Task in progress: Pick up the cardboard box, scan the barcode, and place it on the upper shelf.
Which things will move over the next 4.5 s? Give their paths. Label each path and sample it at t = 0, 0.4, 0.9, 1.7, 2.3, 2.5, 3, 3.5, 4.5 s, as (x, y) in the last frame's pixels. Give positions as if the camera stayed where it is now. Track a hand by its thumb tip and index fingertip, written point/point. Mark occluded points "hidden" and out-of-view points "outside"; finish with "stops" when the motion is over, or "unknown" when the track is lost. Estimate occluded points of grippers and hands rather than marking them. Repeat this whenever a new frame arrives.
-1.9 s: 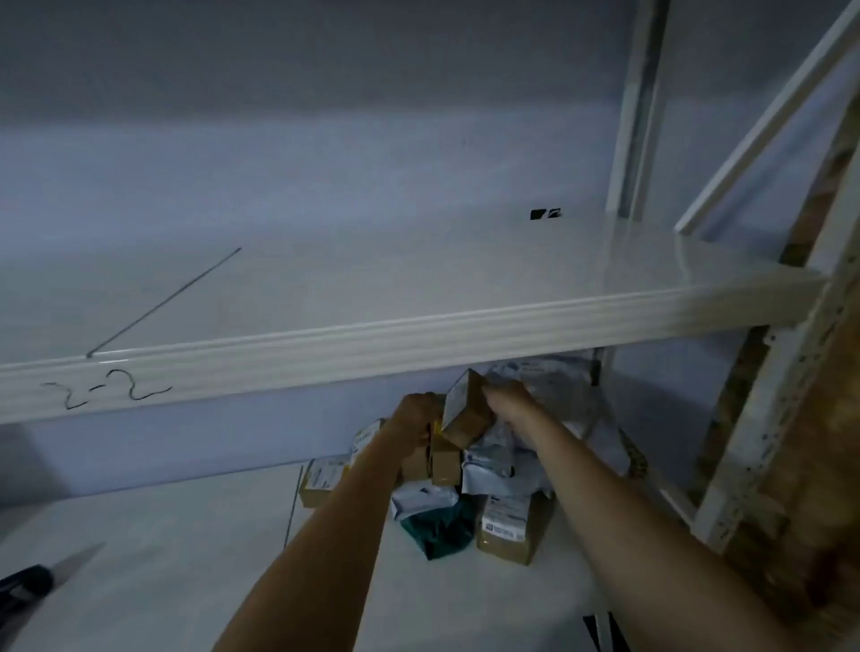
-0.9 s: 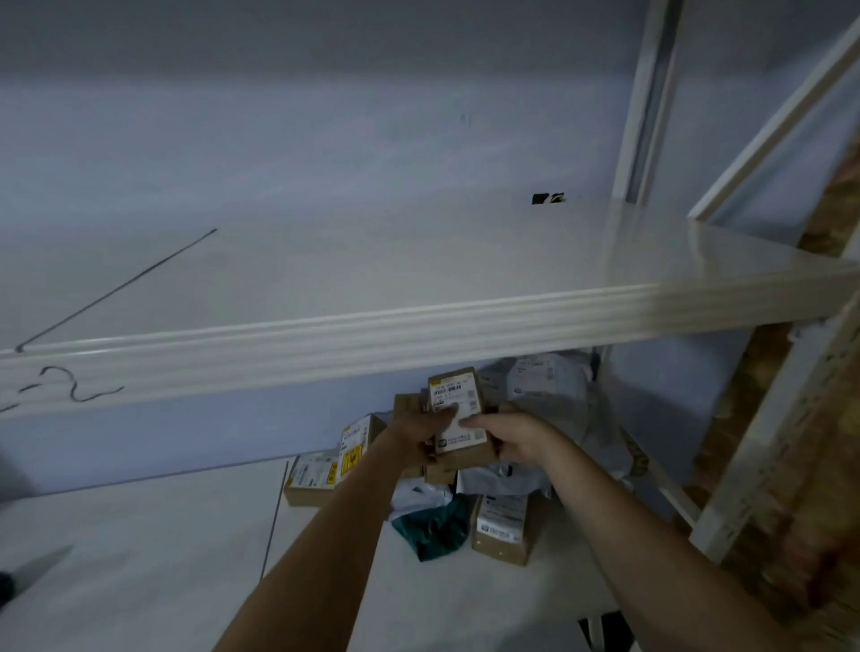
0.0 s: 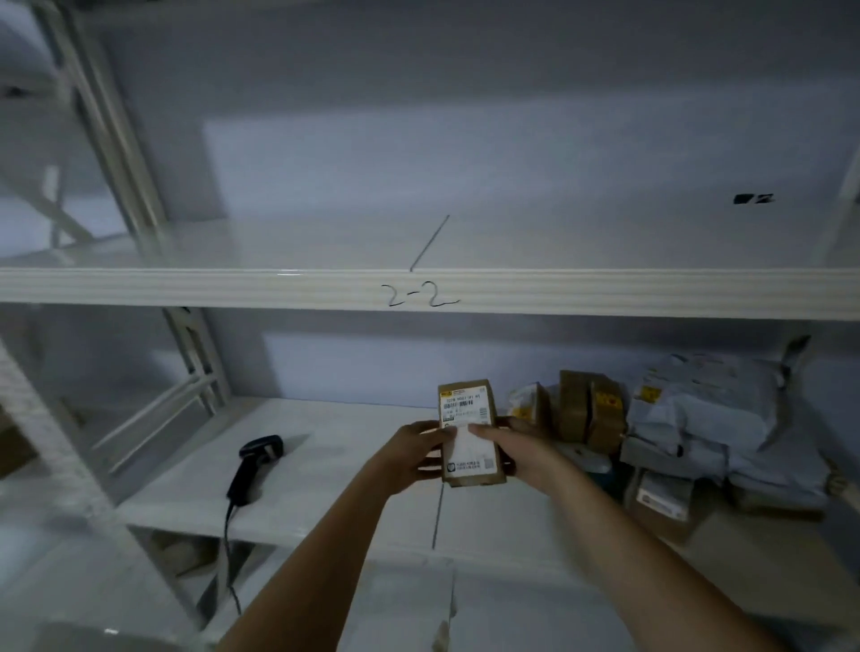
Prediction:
cardboard box with white label: (470, 432) (337, 448) (302, 424) (301, 430) (262, 440) (254, 426) (249, 413) (255, 419) (278, 430)
black handheld barcode scanner: (251, 465) (251, 465) (262, 469) (275, 483) (228, 440) (222, 427) (222, 414) (216, 416) (228, 450)
left hand: (456, 431)/(452, 428) (277, 454)/(283, 457) (225, 462)/(223, 471) (248, 468)/(246, 470) (198, 434)/(201, 429) (196, 416)/(196, 417) (195, 406)/(195, 413) (193, 412)/(193, 416) (219, 454)/(222, 449)
right hand: (466, 432)/(471, 425) (326, 447)/(348, 440) (284, 419)/(319, 418) (288, 423)/(320, 425) (250, 437)/(269, 433) (237, 428)/(262, 418) (234, 419)/(262, 403) (241, 423)/(268, 410) (265, 429)/(297, 425)

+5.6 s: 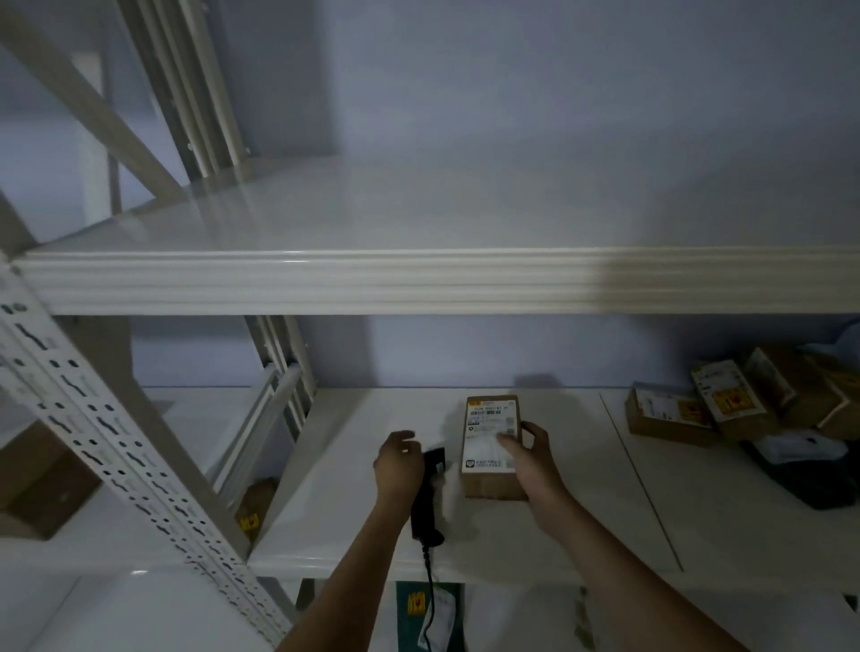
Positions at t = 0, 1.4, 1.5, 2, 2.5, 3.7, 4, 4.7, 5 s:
cardboard box with white label: (492, 446) (142, 356) (121, 310) (217, 201) (250, 174) (269, 141) (271, 141) (264, 146) (264, 146)
left hand: (414, 444)/(414, 434) outside outside (111, 237)/(98, 193) (192, 214)/(176, 150) (246, 170)/(247, 150) (239, 165)/(233, 140) (258, 131)/(248, 101) (455, 165)/(478, 136)
right hand: (498, 435)/(512, 425) outside outside (137, 226)/(147, 173) (198, 203)/(211, 163) (250, 161)/(263, 135) (250, 141)/(268, 139) (275, 121)/(308, 93) (544, 174)/(571, 128)

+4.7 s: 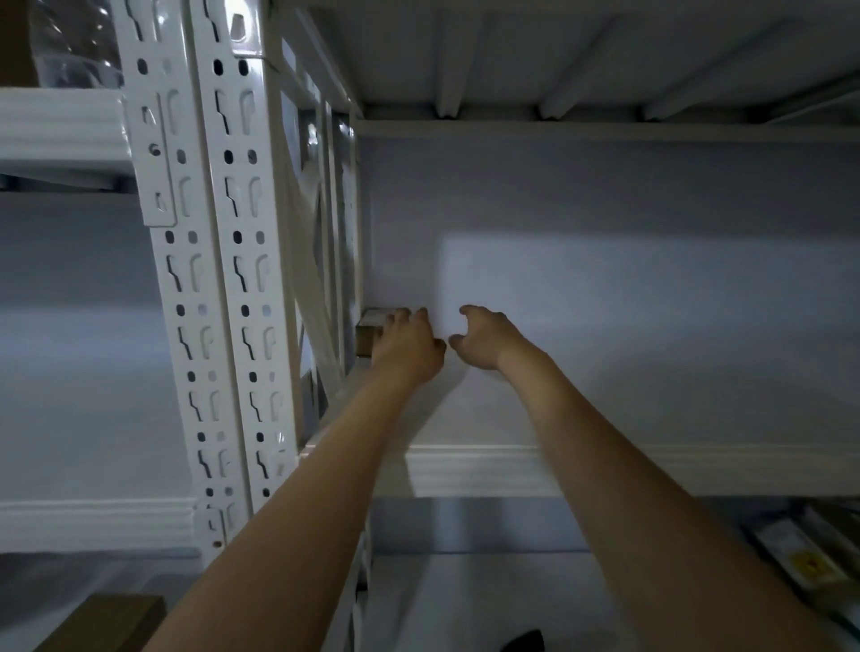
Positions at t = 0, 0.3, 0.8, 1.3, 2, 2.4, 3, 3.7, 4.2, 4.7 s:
cardboard box with yellow sticker: (800, 555) (800, 555) (800, 555) (800, 555) (800, 559) (781, 563) (778, 574) (675, 623) (608, 626) (572, 628)
black handheld barcode scanner: (525, 643) (525, 643) (525, 643) (525, 643) (525, 643) (525, 643) (525, 643) (525, 643) outside outside
left hand: (436, 338)/(420, 315) (666, 396)/(665, 373) outside outside (826, 545)/(839, 559) (831, 552)/(825, 564) (843, 586)/(816, 573) (708, 632)/(703, 636) outside outside
right hand: (451, 333)/(464, 310) (725, 403)/(724, 370) outside outside outside/(858, 564) (846, 557)/(827, 548) (836, 561)/(814, 568) (730, 627)/(715, 620) (637, 626)/(629, 624) (588, 618)/(584, 618)

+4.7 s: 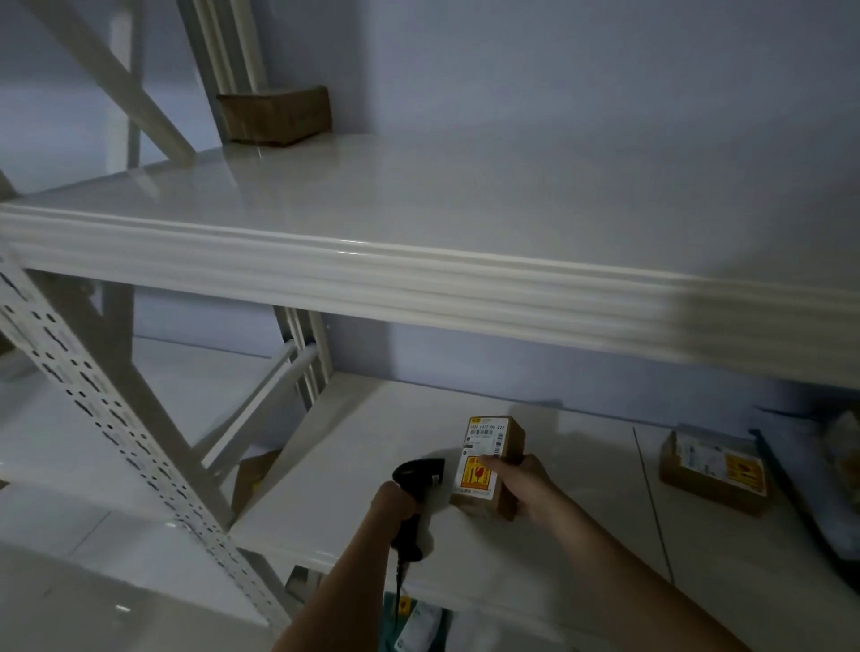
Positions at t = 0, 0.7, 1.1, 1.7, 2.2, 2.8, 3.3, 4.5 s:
cardboard box with yellow sticker: (488, 465) (476, 508) (502, 495) (505, 499) (504, 499) (502, 502) (501, 516) (398, 487)
black handheld barcode scanner: (413, 503) (388, 472) (411, 452) (427, 461) (423, 466) (409, 469) (390, 494) (370, 497)
left hand: (423, 504)/(397, 500) (395, 487)/(393, 488) (426, 467)/(427, 474) (444, 483)/(447, 475) (443, 484)/(447, 478) (425, 495)/(424, 484) (391, 505)/(385, 507) (367, 447)/(391, 438)
right hand: (479, 459)/(485, 459) (467, 501)/(497, 496) (488, 493)/(524, 475) (488, 496)/(520, 471) (488, 496)/(521, 473) (486, 496)/(510, 476) (495, 504)/(513, 496) (431, 468)/(423, 454)

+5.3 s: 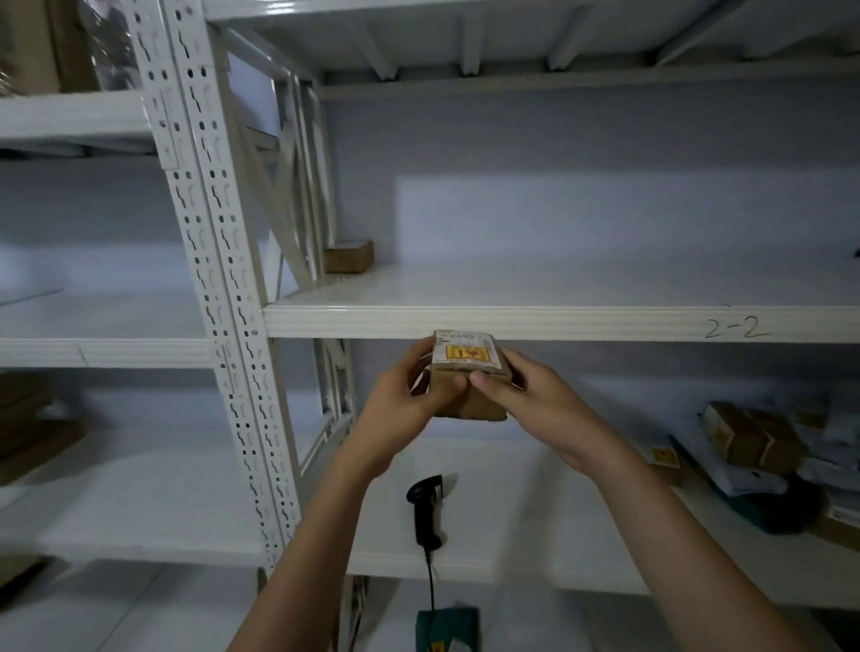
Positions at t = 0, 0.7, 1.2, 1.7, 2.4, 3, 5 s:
cardboard box with yellow sticker: (469, 374) (399, 269) (392, 274) (386, 264) (385, 261) stops
left hand: (463, 378)/(455, 338) (382, 257)/(378, 245) (373, 267)/(374, 257) (356, 262)/(371, 252) (370, 256)/(368, 252) (462, 262)/(474, 237) (638, 439)/(622, 445)
right hand: (472, 371)/(467, 345) (381, 271)/(392, 244) (384, 275)/(391, 252) (385, 271)/(395, 257) (382, 265)/(392, 256) (464, 262)/(481, 239) (678, 442)/(669, 455)

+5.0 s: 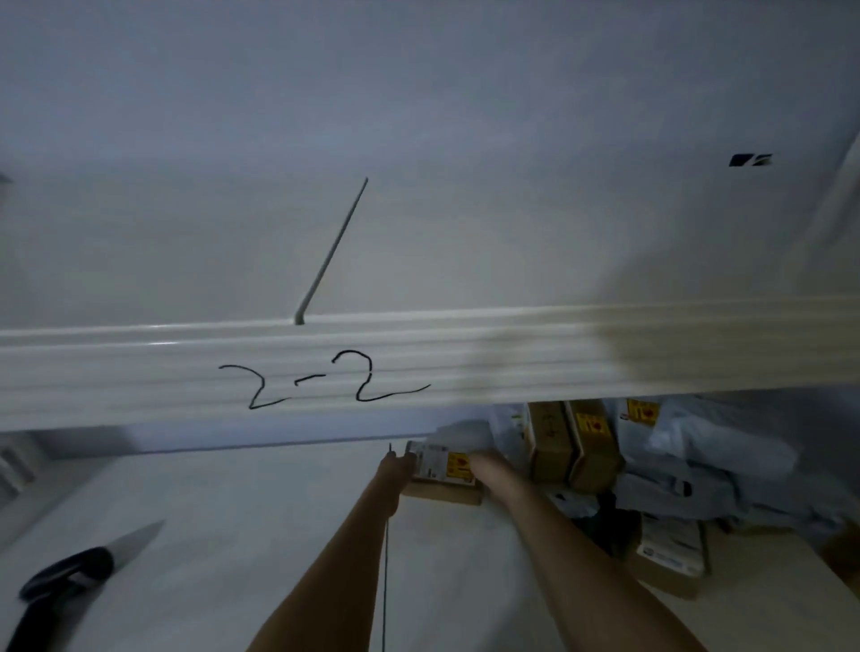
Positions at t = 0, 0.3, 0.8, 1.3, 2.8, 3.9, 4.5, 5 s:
cardboard box with yellow sticker: (443, 473) (434, 478) (400, 508) (288, 541) (190, 525) (120, 556) (139, 552) (186, 567)
black handheld barcode scanner: (54, 596) (54, 596) (54, 596) (54, 596) (16, 578) outside outside outside
left hand: (415, 456)/(403, 460) (419, 455)/(400, 466) (391, 488)/(375, 469) (247, 541)/(241, 512) (18, 584)/(35, 575) outside outside outside
right hand: (472, 454)/(460, 471) (453, 464)/(453, 478) (402, 482)/(407, 483) (266, 559)/(275, 541) (127, 537)/(156, 535) (7, 600)/(83, 561) (34, 594)/(109, 557) (93, 587)/(167, 572)

